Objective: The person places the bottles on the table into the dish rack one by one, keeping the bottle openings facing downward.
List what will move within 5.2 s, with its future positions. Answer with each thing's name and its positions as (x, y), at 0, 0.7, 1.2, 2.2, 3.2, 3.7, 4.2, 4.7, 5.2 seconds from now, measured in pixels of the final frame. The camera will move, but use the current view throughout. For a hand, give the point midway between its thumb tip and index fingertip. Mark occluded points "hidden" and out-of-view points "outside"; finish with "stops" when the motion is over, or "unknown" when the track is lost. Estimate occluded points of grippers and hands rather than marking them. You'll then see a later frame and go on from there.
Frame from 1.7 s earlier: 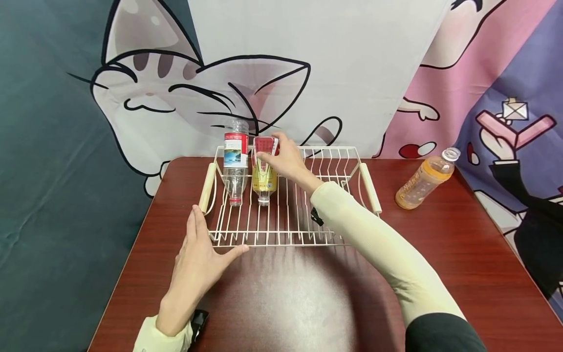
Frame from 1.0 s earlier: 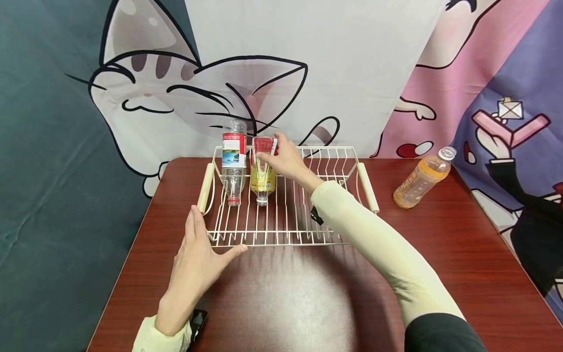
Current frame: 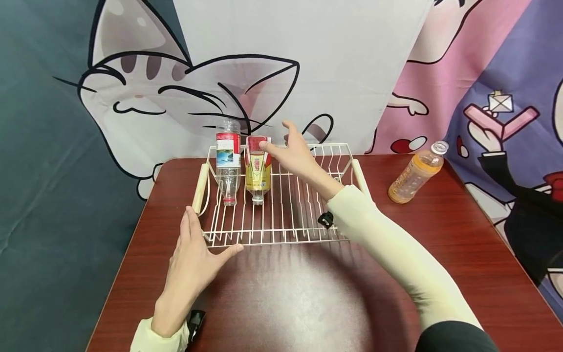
right hand: (271, 130) (314, 148) (353, 171) (431, 185) (422, 190) (413, 179) (409, 179) (409, 179) (414, 184)

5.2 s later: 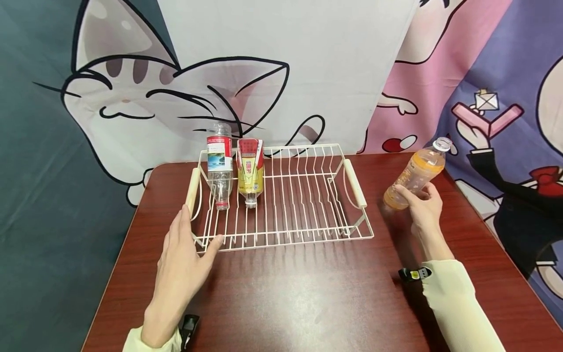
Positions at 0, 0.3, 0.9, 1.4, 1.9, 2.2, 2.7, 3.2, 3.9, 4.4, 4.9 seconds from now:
clear plastic bottle with orange label: (417, 174) (426, 172) (398, 171) (350, 186) (325, 200) (319, 205) (316, 206) (314, 191) (317, 185) (310, 183) (302, 177)
left hand: (199, 220) (200, 220) (213, 219) (277, 213) (317, 206) (314, 206) (308, 206) (302, 200) (306, 200) (303, 201) (293, 199)
right hand: (406, 182) (413, 183) (399, 177) (363, 186) (336, 197) (330, 201) (327, 199) (338, 181) (338, 153) (325, 149) (314, 138)

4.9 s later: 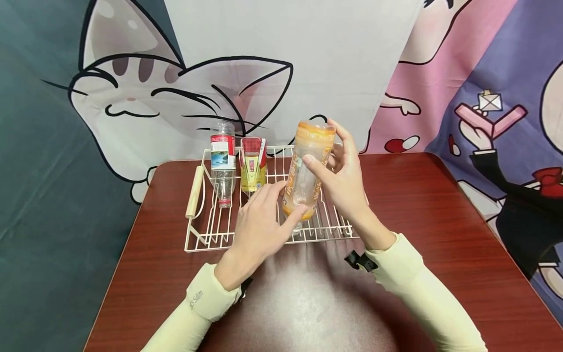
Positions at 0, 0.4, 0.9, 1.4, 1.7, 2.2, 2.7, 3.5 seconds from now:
clear plastic bottle with orange label: (306, 175) (300, 159) (290, 152) (285, 157) (285, 158) (286, 159) (284, 160) hidden
left hand: (296, 197) (274, 218) (269, 229) (267, 230) (265, 229) (227, 212) (221, 214) unknown
right hand: (317, 137) (308, 120) (295, 116) (287, 124) (287, 127) stops

